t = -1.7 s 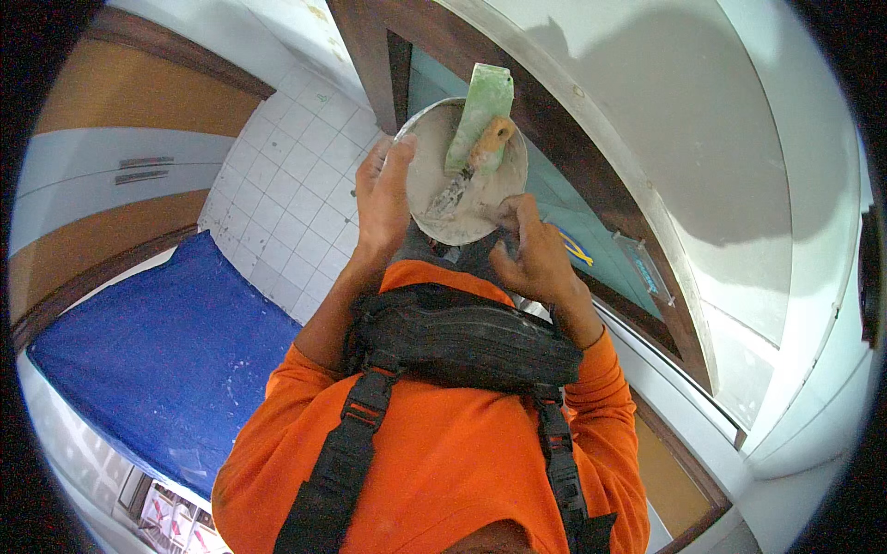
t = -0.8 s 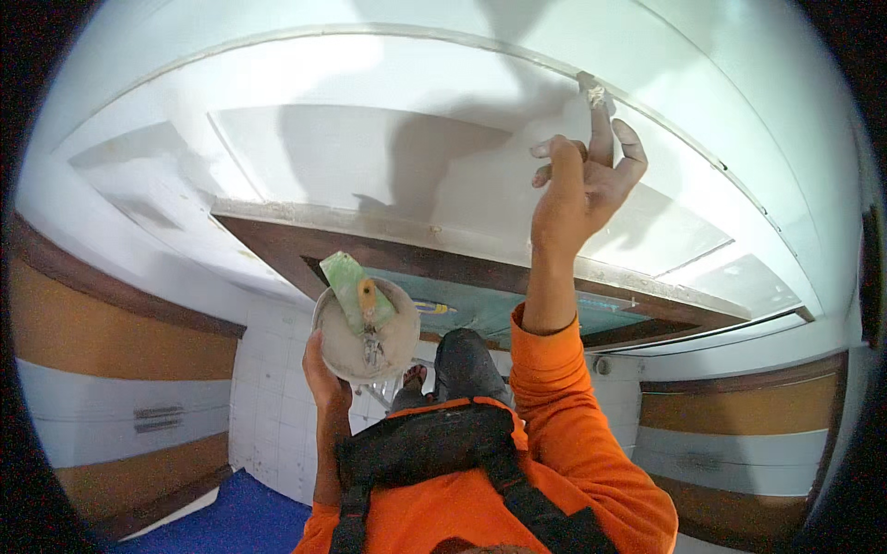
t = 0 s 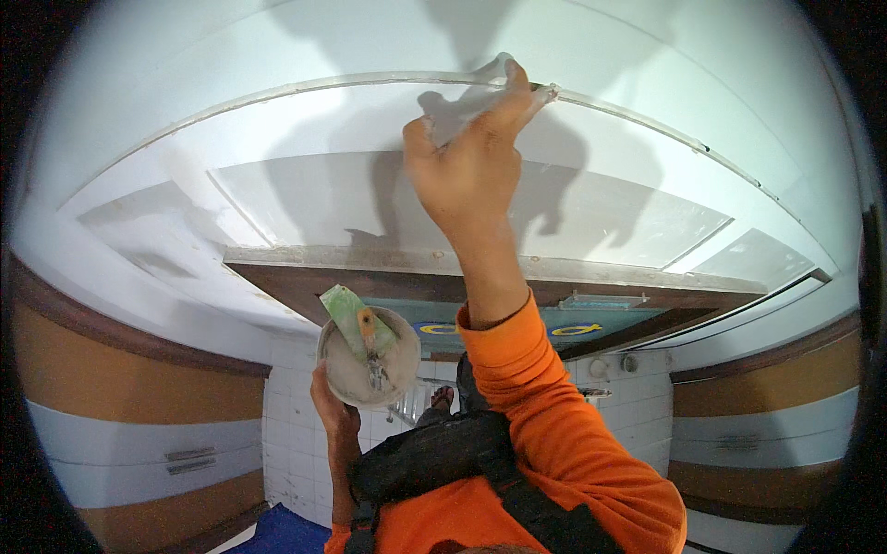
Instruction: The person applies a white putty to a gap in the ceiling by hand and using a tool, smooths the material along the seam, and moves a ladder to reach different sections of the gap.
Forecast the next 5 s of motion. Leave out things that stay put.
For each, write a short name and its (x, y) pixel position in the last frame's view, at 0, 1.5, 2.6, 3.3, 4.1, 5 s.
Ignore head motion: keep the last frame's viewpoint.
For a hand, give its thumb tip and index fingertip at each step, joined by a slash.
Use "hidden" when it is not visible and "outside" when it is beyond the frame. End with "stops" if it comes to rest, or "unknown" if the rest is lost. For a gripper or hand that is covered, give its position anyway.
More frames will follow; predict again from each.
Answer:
white putty tub with scrapers: (369, 356) (362, 359) (325, 423) (332, 428) (397, 403) (396, 397)
left hand: (322, 365)/(336, 351) (310, 366)/(327, 352) (291, 435)/(304, 420) (305, 440)/(309, 428) (378, 413)/(377, 401) (372, 401)/(380, 389)
right hand: (426, 121)/(513, 70) (408, 88)/(523, 68) (235, 92)/(333, 74) (185, 168)/(237, 120) (437, 366)/(430, 354) (453, 363)/(432, 353)

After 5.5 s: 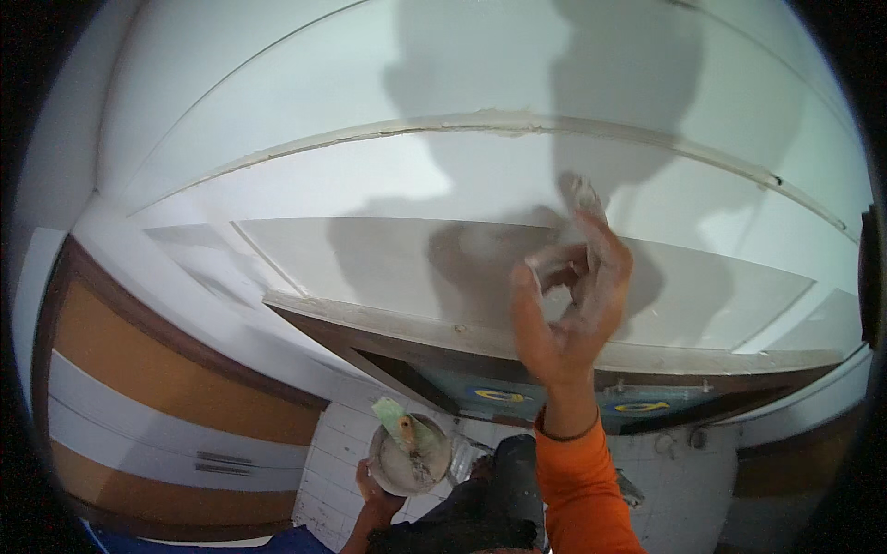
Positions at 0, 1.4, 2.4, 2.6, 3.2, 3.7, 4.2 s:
white putty tub with scrapers: (410, 454) (477, 439) (468, 423) stops
left hand: (371, 463)/(394, 450) (418, 430)/(446, 418) (405, 424)/(432, 413) (416, 430)/(432, 415) (437, 453)/(419, 429) (424, 435)/(426, 419) (414, 417)/(435, 413)
right hand: (523, 273)/(574, 219) (573, 471)/(579, 413) (549, 500)/(589, 442) (534, 481)/(552, 440) (550, 478)/(573, 430) (552, 454)/(569, 415) (562, 451)/(554, 441)

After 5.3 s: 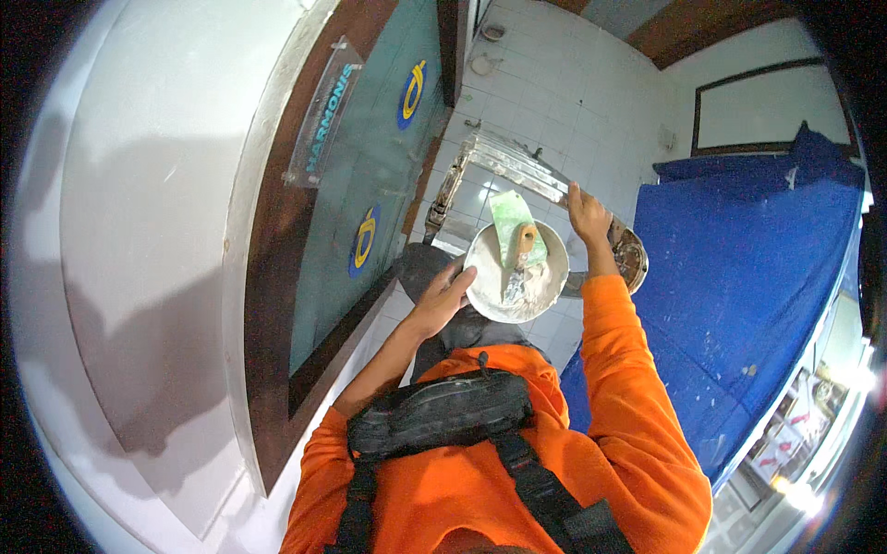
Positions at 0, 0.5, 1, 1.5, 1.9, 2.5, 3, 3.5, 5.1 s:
white putty tub with scrapers: (516, 270) (507, 266) (503, 268) (493, 289) (492, 306) (482, 311) (489, 300) (499, 299) (491, 307)
aluminium folding ladder: (506, 173) (494, 208) (511, 211) (480, 224) (463, 240) (465, 229) (472, 237) (486, 239) (530, 268)
left hand: (469, 268)/(478, 259) (466, 266)/(463, 246) (462, 260)/(456, 248) (444, 290)/(437, 280) (446, 302)/(439, 285) (438, 316)/(427, 296) (449, 313)/(444, 286) (461, 312)/(444, 280) (450, 305)/(436, 281)
right hand: (571, 186)/(572, 200) (574, 217)/(574, 219) (564, 221)/(571, 223) (557, 255)/(573, 250) (551, 264)/(557, 261) (556, 271)/(563, 263) (564, 268)/(579, 263) (575, 260)/(593, 255) (543, 473)/(537, 475)

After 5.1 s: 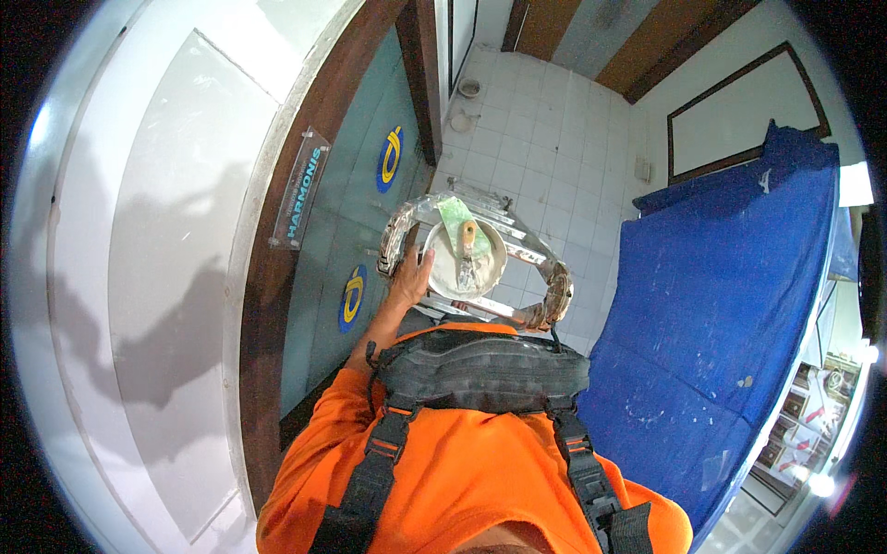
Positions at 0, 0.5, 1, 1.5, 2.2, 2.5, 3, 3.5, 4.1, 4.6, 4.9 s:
aluminium folding ladder: (492, 229) (490, 225) (384, 277) stops
grey-handled screwdriver: hidden hidden (606, 189) (285, 225) (100, 172) (96, 172) (75, 168) (154, 13) outside outside outside
left hand: (431, 258)/(420, 246) (435, 256)/(425, 246) (407, 283)/(398, 254) (292, 218)/(287, 211) (61, 193)/(80, 155) (64, 192)/(78, 157) (51, 203)/(66, 161) (50, 190)/(51, 174) (50, 195)/(60, 171) (49, 195)/(65, 162) (48, 194)/(66, 159)
right hand: (544, 424)/(539, 429) (558, 454)/(551, 455) (627, 242)/(628, 233) (209, 167)/(178, 135) (122, 181)/(160, 182) (116, 178)/(159, 174) (112, 167)/(62, 170) (211, 4)/outside outside outside outside

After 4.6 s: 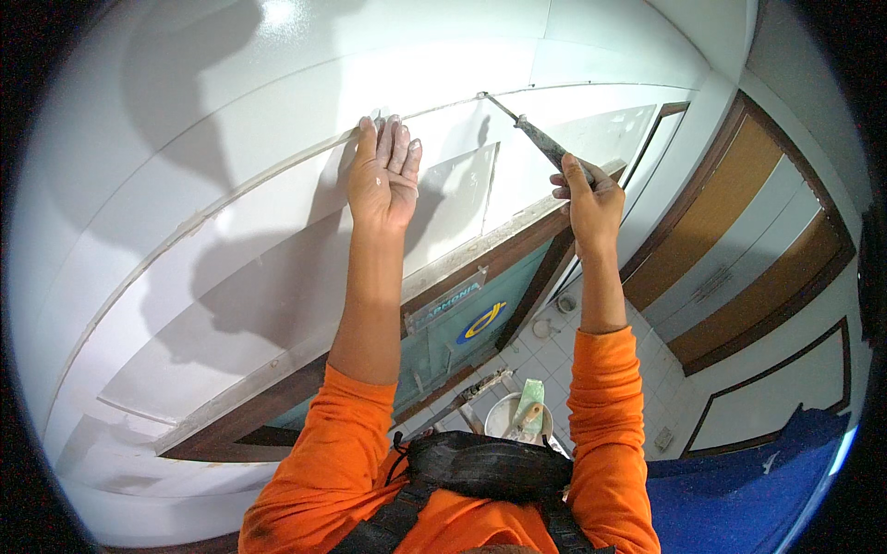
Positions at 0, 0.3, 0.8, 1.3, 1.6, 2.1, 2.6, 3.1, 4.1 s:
grey-handled screwdriver: (541, 138) (539, 136) (532, 135) (527, 132) stops
right hand: (568, 157)/(564, 164) (567, 153)/(562, 159) (544, 156)/(562, 142) (534, 152)/(552, 137) (547, 146)/(558, 145) (544, 146)/(558, 142) stops

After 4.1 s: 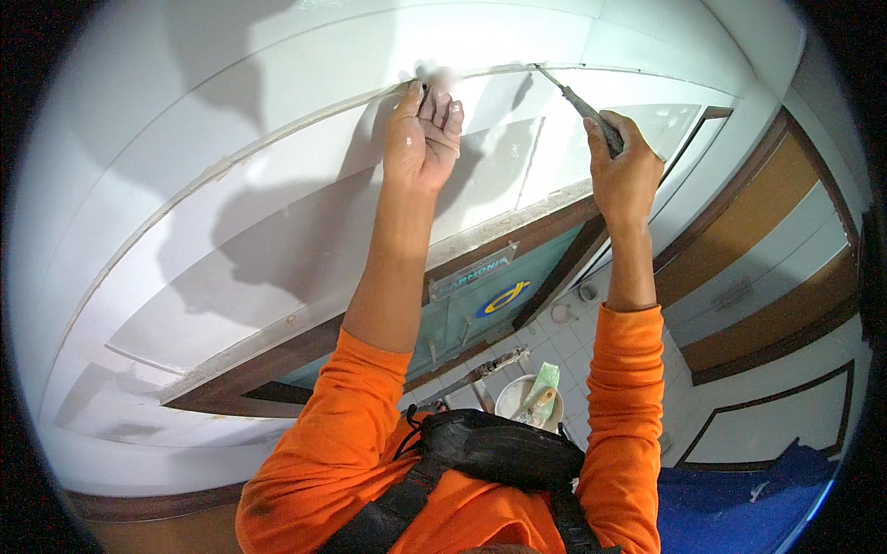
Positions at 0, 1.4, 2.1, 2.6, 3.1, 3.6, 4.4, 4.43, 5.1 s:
grey-handled screwdriver: (578, 104) (578, 104) (579, 105) (579, 104) (584, 107) (583, 112) (593, 113) stops
left hand: (415, 82)/(427, 76) (411, 82)/(430, 82) (414, 85)/(433, 83) (498, 186)/(503, 194) (425, 261)/(416, 250) (519, 159)/(516, 176) (556, 71)/(564, 75) (554, 71)/(562, 75) (548, 67)/(553, 66)
right hand: (594, 123)/(607, 120) (595, 124)/(609, 120) (594, 123)/(608, 120) (595, 122)/(609, 119) (594, 123)/(609, 121) (604, 126)/(605, 144) (611, 125)/(623, 112) (609, 131)/(619, 119) (617, 132)/(623, 134)

